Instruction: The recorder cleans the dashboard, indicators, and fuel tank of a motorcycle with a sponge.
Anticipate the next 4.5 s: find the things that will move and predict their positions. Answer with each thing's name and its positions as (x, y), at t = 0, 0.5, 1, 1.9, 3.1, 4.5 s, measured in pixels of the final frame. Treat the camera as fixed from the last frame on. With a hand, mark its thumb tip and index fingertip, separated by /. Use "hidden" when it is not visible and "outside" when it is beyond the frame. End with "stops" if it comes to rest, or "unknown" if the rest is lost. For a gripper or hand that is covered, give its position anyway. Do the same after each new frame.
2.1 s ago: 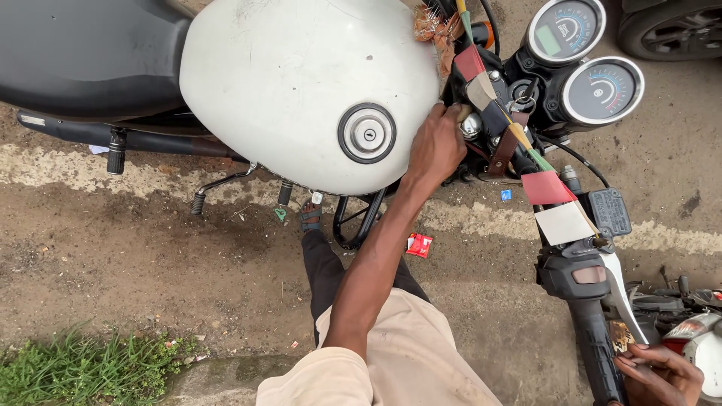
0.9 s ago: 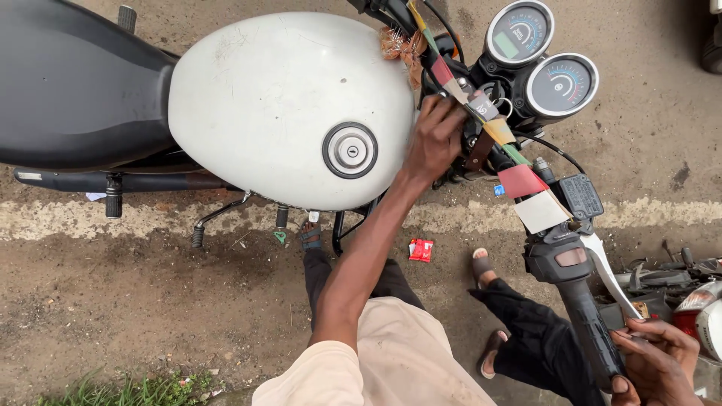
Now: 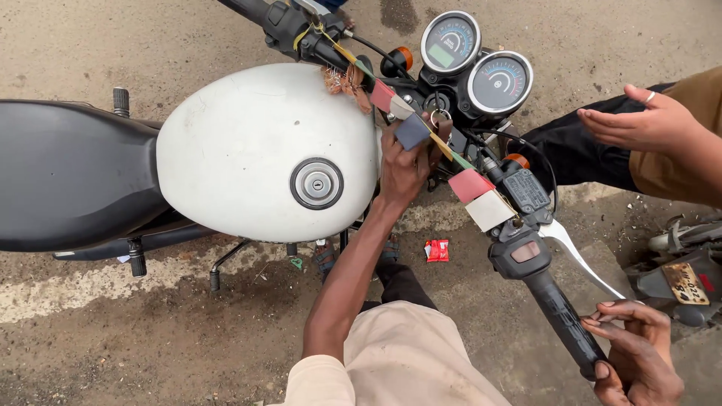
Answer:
olive-yellow sponge: (433, 144) (424, 146) (412, 148) (440, 96) (479, 113) (480, 148)
left hand: (419, 148)/(426, 127) (424, 181)/(436, 159) (395, 163)/(403, 130) (428, 111)/(432, 95) (469, 121)/(467, 122) (479, 151)/(485, 132)
right hand: (599, 348)/(593, 326) (593, 353)/(588, 325) (577, 356)/(564, 335) (556, 367)/(550, 346) (586, 356)/(576, 341) (578, 360)/(576, 340)

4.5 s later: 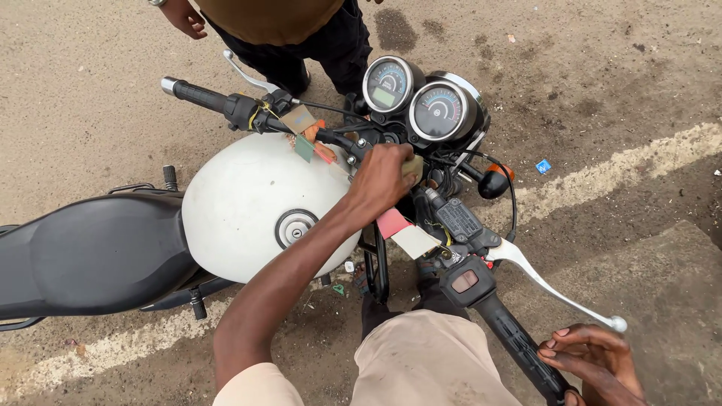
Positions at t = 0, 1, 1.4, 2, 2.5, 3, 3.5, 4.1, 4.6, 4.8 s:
olive-yellow sponge: (412, 169) (329, 156) (363, 181) (404, 210) (409, 228) (404, 213) (405, 247) (381, 233) (393, 219) (406, 213)
left hand: (411, 173)/(413, 152) (342, 169)/(319, 134) (394, 212)/(373, 197) (402, 234)/(396, 211) (402, 238)/(404, 216) (405, 222)/(406, 204) (407, 249)/(406, 229) (396, 229)/(392, 205) (393, 229)/(396, 205) (390, 225)/(399, 202)
right hand: (559, 373)/(555, 350) (533, 328)/(538, 318) (556, 349)/(544, 332) (576, 389)/(571, 370) (585, 393)/(593, 375) (589, 394)/(594, 378) (593, 393)/(600, 377) (599, 392)/(606, 374) (601, 382)/(599, 369) (598, 378)/(598, 367)

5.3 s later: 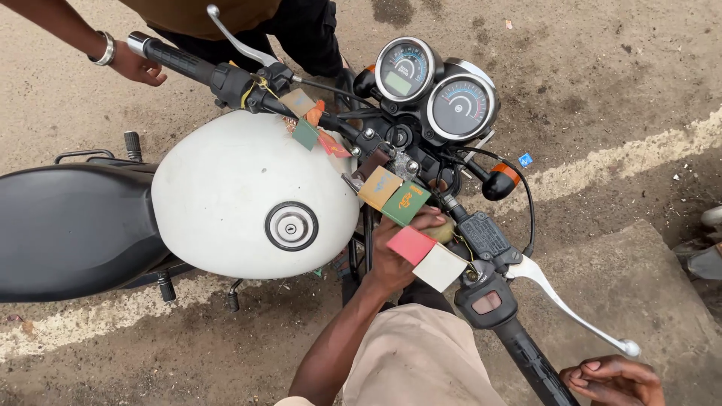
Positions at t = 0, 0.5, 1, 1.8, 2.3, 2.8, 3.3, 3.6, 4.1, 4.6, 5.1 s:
olive-yellow sponge: (438, 230) (263, 128) (328, 103) (349, 88) (355, 141) (366, 119) (367, 122) (373, 115) (325, 99) (319, 120) (294, 43)
left hand: (443, 249)/(440, 228) (283, 143)/(257, 118) (324, 121)/(312, 90) (336, 95)/(347, 68) (328, 132)/(343, 120) (361, 131)/(369, 115) (367, 123)/(367, 114) (369, 112)/(368, 104) (322, 104)/(324, 89) (306, 123)/(320, 120) (310, 60)/(296, 38)
right hand: (592, 380)/(593, 371) (602, 348)/(598, 341) (606, 343)/(604, 334) (587, 358)/(581, 349) (581, 374)/(579, 364) (588, 378)/(584, 369) (583, 375)/(581, 366) (582, 377)/(580, 369) (576, 379)/(574, 370) (580, 375)/(580, 370) (589, 370)/(586, 363)

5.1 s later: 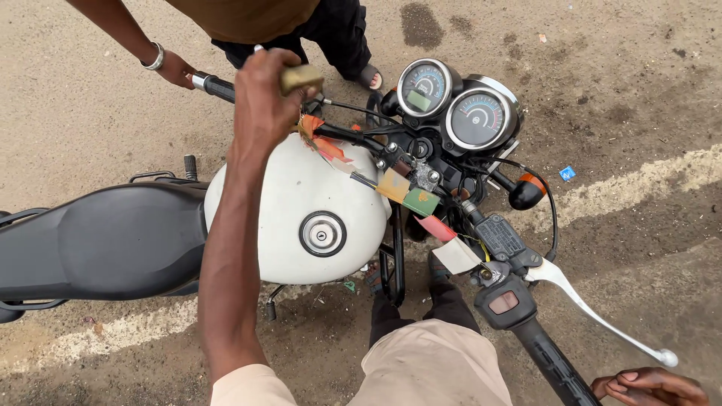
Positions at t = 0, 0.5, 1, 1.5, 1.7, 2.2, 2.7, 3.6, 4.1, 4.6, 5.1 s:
olive-yellow sponge: (300, 79) (289, 74) (434, 286) (456, 293) (484, 310) (497, 339) (551, 297) (330, 218) (270, 197) (290, 137) (272, 160)
left hand: (315, 92)/(302, 74) (304, 84)/(286, 73) (445, 302)/(422, 281) (469, 301)/(441, 295) (491, 314)/(467, 313) (508, 347)/(487, 354) (527, 373)/(490, 365) (278, 227)/(277, 228) (262, 295)/(259, 288) (202, 285)/(200, 287) (208, 252)/(193, 252)
right hand: (629, 386)/(625, 378) outside/(603, 376) outside/(599, 357) outside/(615, 353) outside/(622, 356) outside/(586, 369) (536, 327)/(530, 288) unknown

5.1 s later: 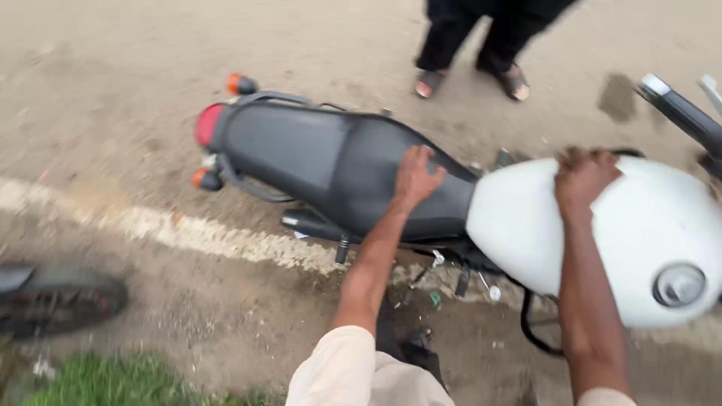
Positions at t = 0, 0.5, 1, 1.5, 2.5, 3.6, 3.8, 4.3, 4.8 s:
olive-yellow sponge: (578, 158) (540, 177) (533, 250) (634, 297) outside outside outside outside (665, 356)
left hand: (440, 167)/(431, 154) (437, 164)/(431, 143) (469, 155)/(464, 132) (489, 181)/(486, 158) (492, 175)/(475, 157) (486, 166)/(471, 151) (488, 171)/(473, 153) (490, 171)/(477, 153) (491, 172)/(482, 154)
right hand: (559, 166)/(559, 158) (524, 189)/(528, 181) (520, 259)/(544, 242) (615, 295)/(649, 305) outside outside outside outside (643, 352)/(683, 361)

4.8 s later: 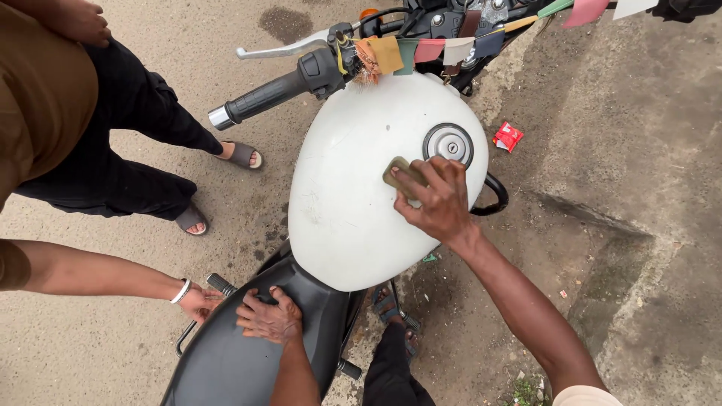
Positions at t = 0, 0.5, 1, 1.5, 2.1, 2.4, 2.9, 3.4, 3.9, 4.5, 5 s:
olive-yellow sponge: (403, 176) (419, 111) (364, 215) (397, 121) (347, 238) (454, 230) (476, 192) (405, 240) (417, 247) (439, 98) (448, 109)
left hand: (273, 288)/(256, 297) (272, 288)/(254, 295) (268, 282)/(250, 291) (270, 282)/(250, 289) (260, 278)/(244, 289) (261, 277)/(243, 288) (256, 278)/(241, 289) (253, 280)/(235, 286) (248, 283)/(230, 290) (246, 279)/(231, 292) (243, 282)/(223, 292)
right hand: (404, 189)/(403, 166) (399, 136)/(410, 116) (369, 222)/(371, 198) (384, 152)/(393, 130) (348, 254)/(348, 230) (433, 235)/(470, 213) (461, 198)/(476, 183) (397, 242)/(410, 230) (416, 247)/(427, 233) (441, 104)/(440, 93) (447, 116)/(445, 109)

